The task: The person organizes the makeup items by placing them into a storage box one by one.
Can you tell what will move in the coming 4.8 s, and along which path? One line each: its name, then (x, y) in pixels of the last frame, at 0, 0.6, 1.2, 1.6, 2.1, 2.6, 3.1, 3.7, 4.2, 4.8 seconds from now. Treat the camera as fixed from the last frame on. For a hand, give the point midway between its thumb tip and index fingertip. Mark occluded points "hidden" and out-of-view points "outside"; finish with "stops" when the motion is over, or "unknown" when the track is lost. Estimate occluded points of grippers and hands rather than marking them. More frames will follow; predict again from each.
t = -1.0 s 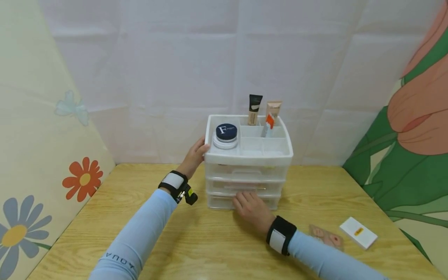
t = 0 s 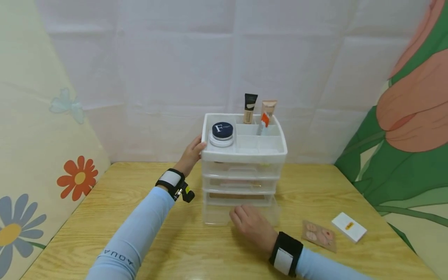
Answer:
clear plastic drawer: (241, 212) (241, 221) stops
pink eyeshadow palette: (319, 236) (319, 236) (319, 236) (319, 236) (319, 236) (319, 236) (319, 236) (317, 234) (316, 233) (314, 222)
right hand: (245, 215) (245, 231) (246, 234) (245, 234) (248, 242) (282, 222) (310, 224) (321, 235) (322, 237) (319, 224)

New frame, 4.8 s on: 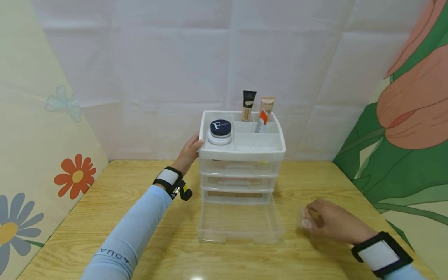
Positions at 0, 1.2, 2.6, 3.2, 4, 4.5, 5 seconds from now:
pink eyeshadow palette: (312, 221) (250, 202) (216, 222) (214, 222) (215, 223) stops
right hand: (317, 222) (262, 207) (226, 225) (224, 225) (225, 224) (233, 209) (267, 198)

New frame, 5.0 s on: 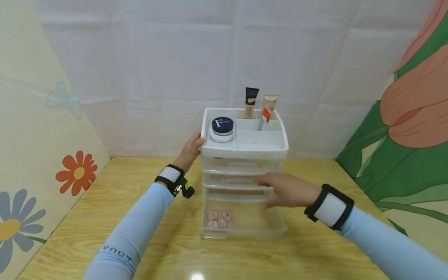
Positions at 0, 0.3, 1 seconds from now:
right hand: (269, 196) (298, 194) (341, 207)

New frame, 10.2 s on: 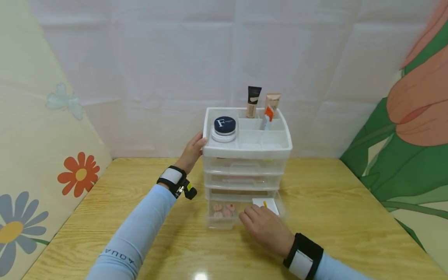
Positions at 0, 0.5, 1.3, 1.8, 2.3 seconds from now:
clear plastic drawer: (246, 212) (244, 204) (243, 197) stops
right hand: (255, 217) (254, 206) (252, 194) stops

